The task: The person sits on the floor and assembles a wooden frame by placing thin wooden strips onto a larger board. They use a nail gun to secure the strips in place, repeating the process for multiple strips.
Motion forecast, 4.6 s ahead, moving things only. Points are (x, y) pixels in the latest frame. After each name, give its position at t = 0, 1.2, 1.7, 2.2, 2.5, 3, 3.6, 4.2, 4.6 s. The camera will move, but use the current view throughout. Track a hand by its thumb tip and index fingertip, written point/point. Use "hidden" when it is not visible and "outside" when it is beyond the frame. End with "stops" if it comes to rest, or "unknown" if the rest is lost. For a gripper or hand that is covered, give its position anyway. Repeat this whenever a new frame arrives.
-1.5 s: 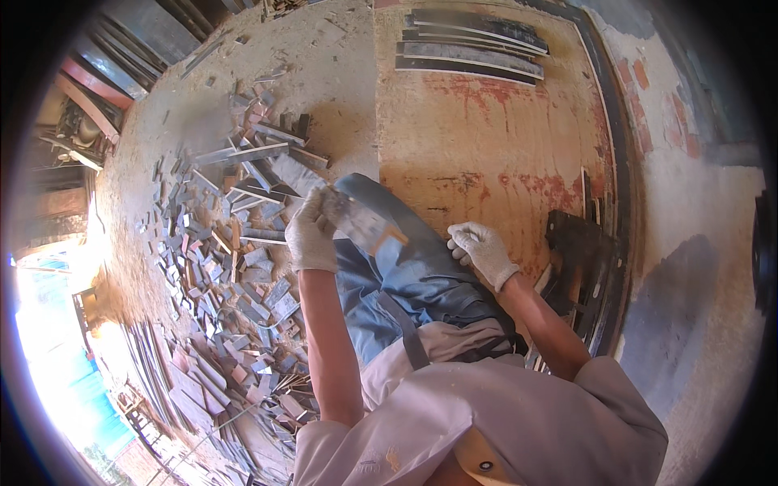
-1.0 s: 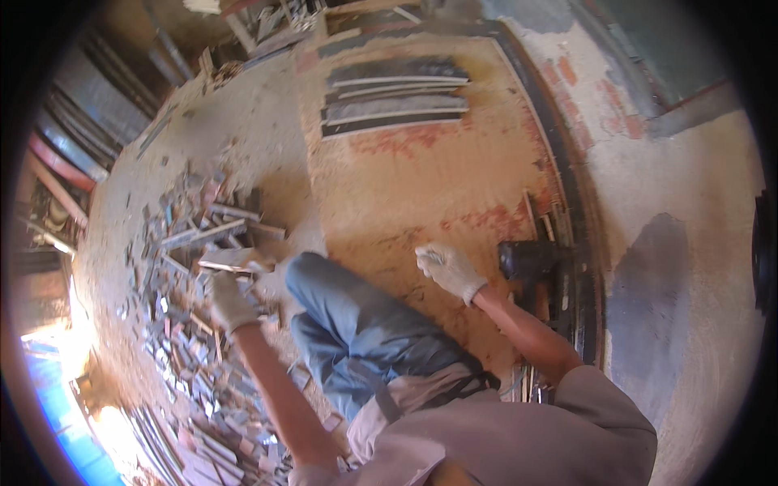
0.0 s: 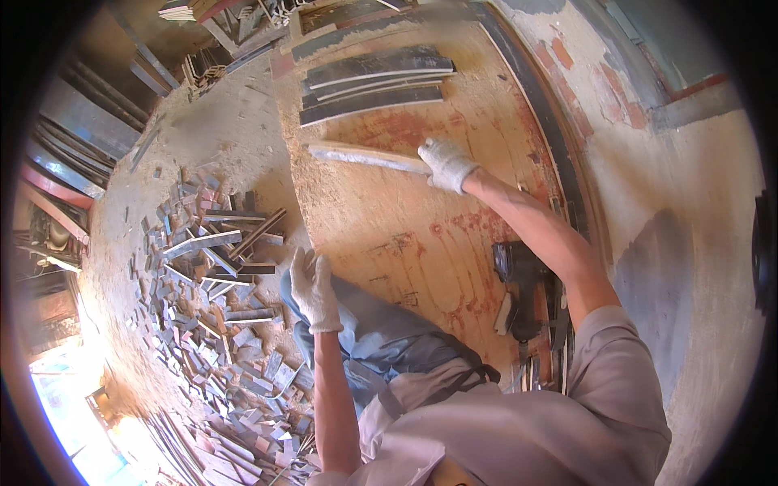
black-faced wooden strip: (379, 153) (420, 224) (410, 227) (413, 213) (433, 210) (424, 243) (410, 244) (418, 240) (422, 240)
gray-faced wooden strip: (377, 160) (423, 232) (411, 232) (418, 232) (420, 231) (422, 232) (409, 234) (416, 229) (420, 228)
left hand: (322, 257)/(298, 249) (348, 238)/(324, 251) (344, 246)/(324, 247) (346, 246)/(323, 246) (343, 246)/(328, 256) (331, 248)/(337, 258) (338, 258)/(331, 255) (334, 268)/(325, 266) (333, 270)/(323, 270)
right hand: (434, 173)/(430, 155) (486, 215)/(485, 188) (479, 205)/(475, 197) (478, 178)/(477, 176) (515, 187)/(510, 185) (499, 211)/(495, 209) (484, 214)/(484, 211) (484, 226)/(486, 220) (485, 227)/(488, 224)

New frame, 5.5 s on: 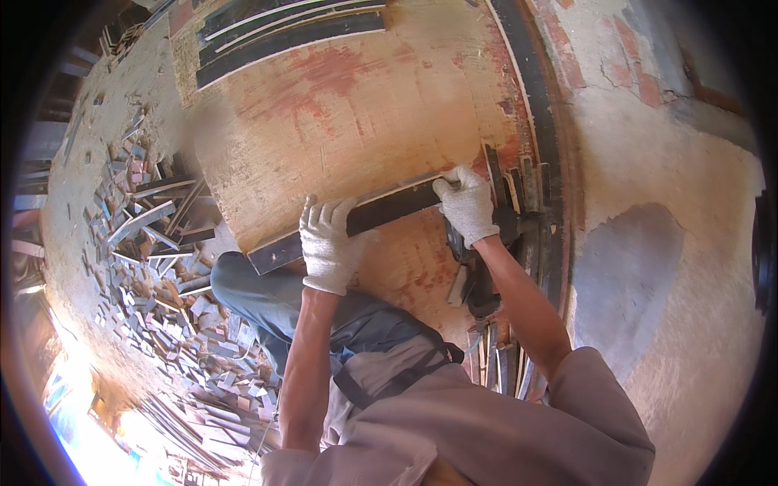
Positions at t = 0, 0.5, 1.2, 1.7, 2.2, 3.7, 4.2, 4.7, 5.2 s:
black nail gun: (484, 255) (484, 255) (484, 255) (484, 255) (484, 244) (494, 238) (491, 240) (503, 284) (502, 367)
black-faced wooden strip: (360, 219) (363, 217) (348, 223) (349, 221) (347, 223) (348, 224) (354, 220) (379, 214) (384, 212)
gray-faced wooden strip: (360, 200) (367, 199) (345, 210) (346, 209) (344, 211) (344, 212) (351, 207) (371, 197) (376, 194)
left hand: (378, 237)/(353, 202) (381, 227)/(364, 199) (400, 198)/(390, 191) (398, 195)/(391, 191) (398, 195)/(391, 194) (399, 192)/(393, 195) (321, 208)/(295, 207) (287, 233)/(269, 248) (288, 228)/(293, 238)
right hand: (436, 181)/(441, 181) (434, 182)/(442, 183) (434, 182)/(438, 181) (433, 181)/(440, 183) (478, 271)/(519, 242) (468, 278)/(473, 284) (465, 274)/(467, 278) (481, 320)/(475, 315) (502, 389)/(503, 386)

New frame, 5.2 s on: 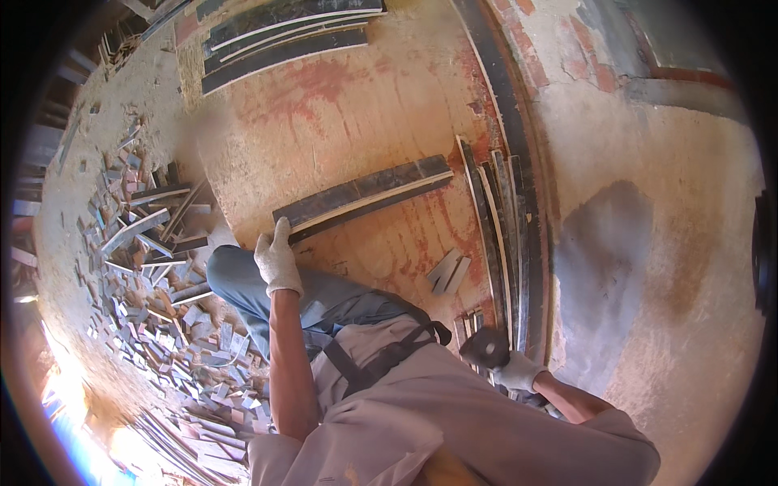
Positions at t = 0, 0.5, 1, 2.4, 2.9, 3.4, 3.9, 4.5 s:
black nail gun: (491, 352) (494, 251) (474, 212) (436, 225) (428, 229) (424, 234) (469, 203) (450, 218)
black-faced wooden strip: (370, 207) (382, 196) (380, 199) (396, 183) (395, 178) (394, 179) (179, 185) (165, 117)
gray-faced wooden strip: (362, 190) (377, 180) (376, 184) (390, 169) (389, 167) (388, 169) (168, 189) (164, 115)
left hand: (282, 221)/(286, 232) (296, 219)/(300, 221) (300, 220)/(304, 222) (318, 215)/(323, 216) (320, 215)/(327, 214) (316, 213)/(321, 215) (195, 246)/(196, 242) (323, 206)/(290, 177)
right hand: (494, 373)/(494, 371) (475, 292)/(477, 290) (460, 250)/(461, 245) (423, 266)/(426, 253) (414, 271)/(413, 254) (418, 280)/(415, 264) (468, 232)/(498, 205) (371, 16)/outside

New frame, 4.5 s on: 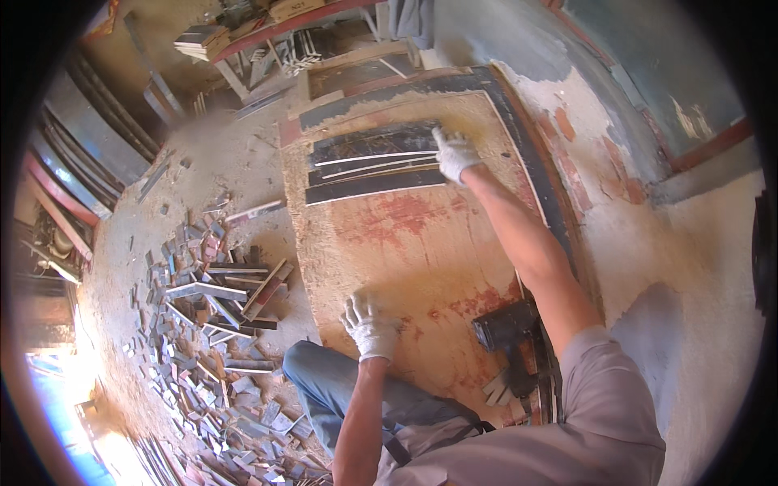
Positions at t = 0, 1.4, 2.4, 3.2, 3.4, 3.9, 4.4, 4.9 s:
scuffed black wooden strip: (383, 162) (405, 309) (399, 307) (401, 317) (400, 319) (400, 320) (403, 318) (404, 314)
red and gray wooden strip: (383, 170) (399, 292) (396, 295) (397, 308) (397, 308) (396, 310) (399, 307) (400, 304)
left hand: (395, 323)/(370, 293) (326, 322)/(316, 319) (326, 327)/(321, 325) (326, 340)/(320, 338) (325, 341)/(319, 339) (323, 341)/(318, 340) (327, 340)/(314, 335) (415, 301)/(408, 301)
right hand: (442, 155)/(439, 130) (466, 291)/(472, 280) (463, 268)/(462, 265) (463, 279)/(463, 273) (464, 282)/(465, 275) stops

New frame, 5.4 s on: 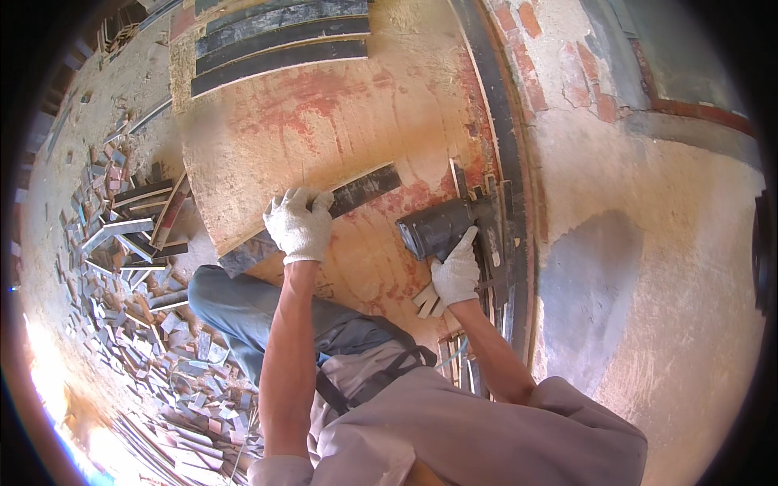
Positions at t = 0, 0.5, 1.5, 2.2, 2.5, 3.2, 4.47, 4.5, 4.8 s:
black nail gun: (440, 233) (511, 225) (451, 199) (431, 202) (416, 204) (438, 235) (405, 245) (404, 247) (393, 255)
scuffed black wooden strip: (311, 219) (306, 218) (307, 221) (305, 222) (303, 221) (352, 211) (367, 200) stops
red and gray wooden strip: (309, 204) (307, 205) (303, 208) (301, 209) (299, 209) (349, 190) (360, 186) stops
left hand: (326, 196)/(317, 199) (324, 196)/(318, 201) (327, 196)/(321, 202) (324, 197)/(320, 202) (322, 200)/(317, 202) (269, 234)/(276, 241) (295, 230)/(305, 230) stops
right hand: (434, 259)/(474, 226) (485, 248)/(484, 247) (434, 232)/(431, 227) (415, 247)/(413, 240) (401, 247)/(399, 237) (419, 272)/(421, 281) (390, 287)/(395, 282) (389, 287)/(395, 282) (381, 295)/(383, 278)

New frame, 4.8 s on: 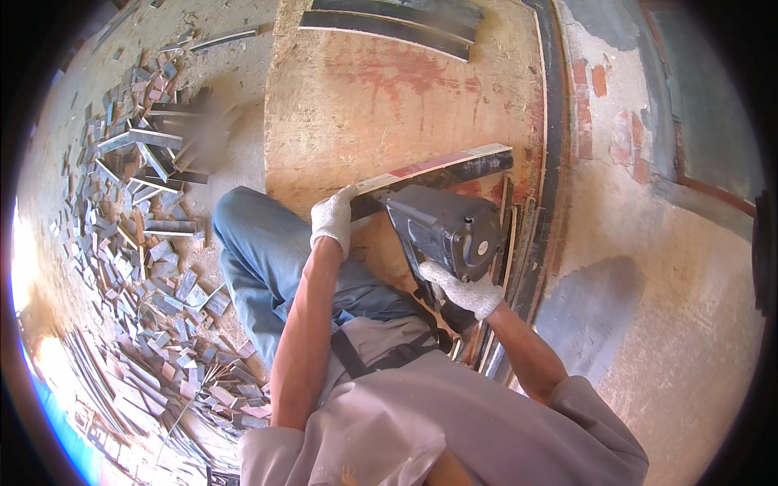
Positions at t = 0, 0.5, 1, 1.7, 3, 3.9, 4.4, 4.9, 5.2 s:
black nail gun: (442, 236) (462, 231) (471, 230) (498, 238) (507, 224) (484, 244) stops
scuffed black wooden strip: (428, 180) (420, 184) (415, 189) (366, 190) (358, 189) (299, 218) (322, 211) (311, 223) (319, 209)
red and gray wooden strip: (425, 165) (420, 168) (417, 170) (365, 170) (358, 167) (311, 203) (325, 195) (319, 208) (328, 193)
left hand: (350, 188)/(357, 190) (343, 186)/(349, 188) (334, 188)/(338, 189) (273, 180)/(276, 179) (249, 178)/(257, 179) (234, 170)/(220, 181) (238, 175)/(224, 186) stops
right hand: (422, 269)/(424, 256) (440, 263)/(440, 255) (448, 260)/(452, 252) (465, 262)/(464, 270) (498, 243)/(523, 235) (357, 247)/(372, 232) (372, 222)/(377, 219) (373, 246)/(379, 249) (375, 226)/(387, 226)

